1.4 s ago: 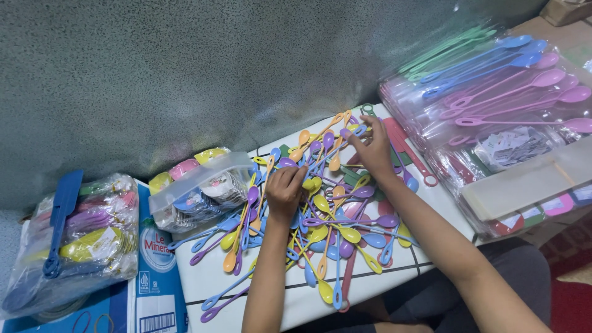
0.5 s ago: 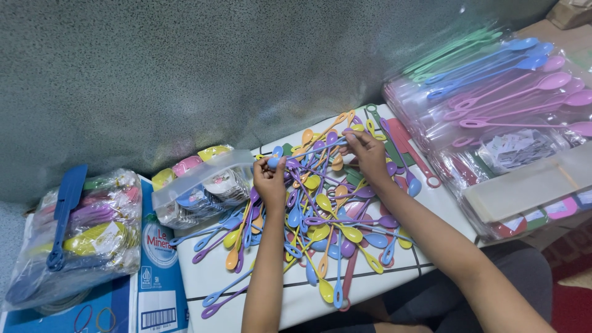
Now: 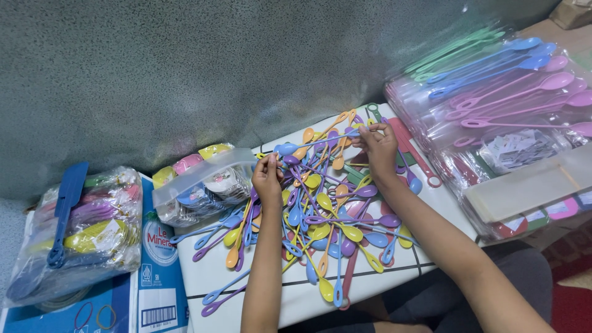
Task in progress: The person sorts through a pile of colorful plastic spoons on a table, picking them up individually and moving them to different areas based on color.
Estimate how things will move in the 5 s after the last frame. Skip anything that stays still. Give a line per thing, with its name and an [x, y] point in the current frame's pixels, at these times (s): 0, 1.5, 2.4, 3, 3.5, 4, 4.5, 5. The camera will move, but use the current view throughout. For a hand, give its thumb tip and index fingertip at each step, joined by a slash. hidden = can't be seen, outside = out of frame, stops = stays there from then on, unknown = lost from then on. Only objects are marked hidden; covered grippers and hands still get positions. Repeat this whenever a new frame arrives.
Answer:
light blue long-handled plastic spoon: [318, 142] [330, 145] [293, 160] [300, 153] [324, 145] [332, 145] [316, 144] [307, 148]
left hand: [273, 157]/[276, 153] [297, 160]/[289, 158] [291, 159]/[249, 152] [255, 159]/[257, 156] [286, 161]/[283, 153] [303, 168]/[296, 155] [277, 158]/[274, 148] [280, 155]/[263, 147]
right hand: [362, 127]/[369, 127] [360, 131]/[376, 128] [327, 165]/[333, 166] [342, 146]/[346, 147] [369, 130]/[367, 127] [346, 138]/[375, 123] [355, 132]/[364, 130] [350, 139]/[351, 138]

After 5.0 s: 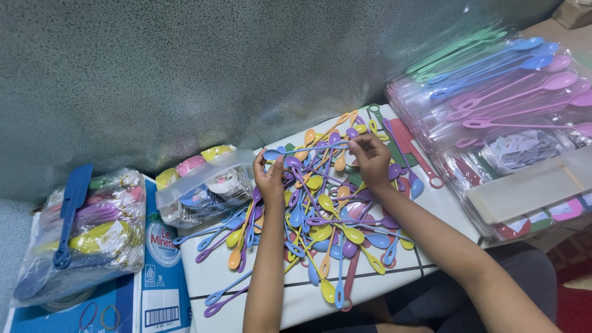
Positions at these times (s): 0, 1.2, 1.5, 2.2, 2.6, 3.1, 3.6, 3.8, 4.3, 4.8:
light blue long-handled plastic spoon: [307, 150] [309, 151] [308, 152] [305, 155] [319, 148] [324, 145] [339, 145] [340, 145] [318, 144] [318, 144]
left hand: [280, 158]/[264, 149] [265, 160]/[269, 157] [275, 160]/[269, 158] [267, 158]/[260, 159] [277, 160]/[281, 157] [282, 160]/[282, 154] [309, 177]/[306, 164] [309, 177]/[306, 165] [277, 158]/[276, 151] [282, 161]/[272, 149]
right hand: [350, 141]/[351, 140] [352, 137]/[354, 138] [352, 137]/[354, 138] [338, 147]/[340, 146] [362, 133]/[360, 130] [371, 130]/[372, 126] [332, 154]/[380, 112] [339, 146]/[380, 112] [360, 132]/[364, 129] [363, 132]/[363, 127]

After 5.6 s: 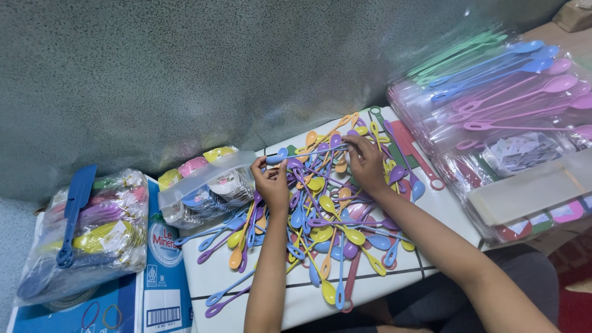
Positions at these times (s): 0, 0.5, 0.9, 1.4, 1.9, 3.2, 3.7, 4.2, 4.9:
light blue long-handled plastic spoon: [307, 154] [311, 153] [313, 151] [312, 151] [312, 159] [316, 140] [315, 141] [319, 182] [361, 148]
clear plastic sleeve: hidden hidden hidden hidden hidden [202, 175] [204, 176] [298, 168] [312, 159]
left hand: [285, 161]/[264, 158] [287, 161]/[268, 163] [290, 162]/[270, 174] [290, 162]/[274, 180] [299, 164]/[284, 166] [241, 173]/[240, 164] [244, 169]/[244, 164] [296, 168]/[295, 166] [282, 166]/[281, 166]
right hand: [350, 145]/[344, 138] [338, 148]/[351, 140] [338, 150]/[356, 151] [332, 157]/[350, 163] [331, 155]/[331, 151] [333, 147]/[334, 144] [333, 148]/[335, 144] [321, 169]/[318, 155] [346, 139]/[345, 141]

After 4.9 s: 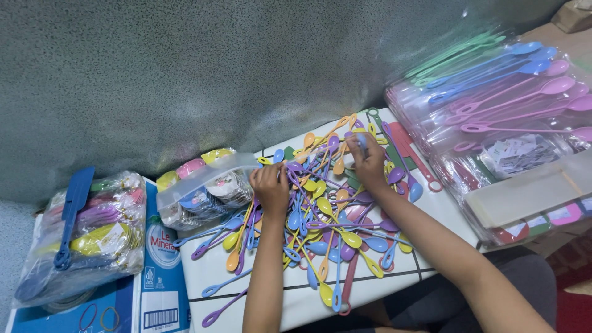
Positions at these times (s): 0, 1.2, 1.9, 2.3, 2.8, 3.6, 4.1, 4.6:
light blue long-handled plastic spoon: [364, 148] [393, 122] [392, 122] [393, 122] [393, 124] [396, 131] [392, 137] [361, 145]
left hand: [284, 166]/[283, 166] [265, 161]/[268, 162] [264, 161]/[267, 163] [263, 161]/[265, 164] [262, 162]/[266, 160] [266, 163]/[266, 153] [299, 174]/[295, 151] [279, 163]/[282, 162]
right hand: [348, 139]/[347, 141] [355, 136]/[356, 134] [354, 135]/[353, 135] [354, 134]/[354, 136] [355, 135]/[355, 136] [351, 135]/[351, 143] [344, 143]/[343, 144] [334, 150]/[336, 149]

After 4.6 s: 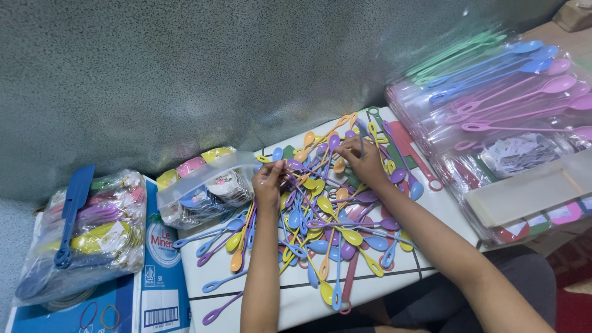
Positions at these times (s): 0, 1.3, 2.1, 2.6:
light blue long-handled plastic spoon: [362, 145] [347, 142] [332, 143] [326, 152]
clear plastic sleeve: [311, 162] [303, 163] [284, 166] [283, 160]
left hand: [279, 162]/[282, 162] [282, 161]/[282, 163] [259, 163]/[264, 163] [272, 161]/[273, 164]
right hand: [335, 149]/[337, 149] [328, 161]/[327, 160] [349, 147]/[345, 143] [349, 151]/[345, 148]

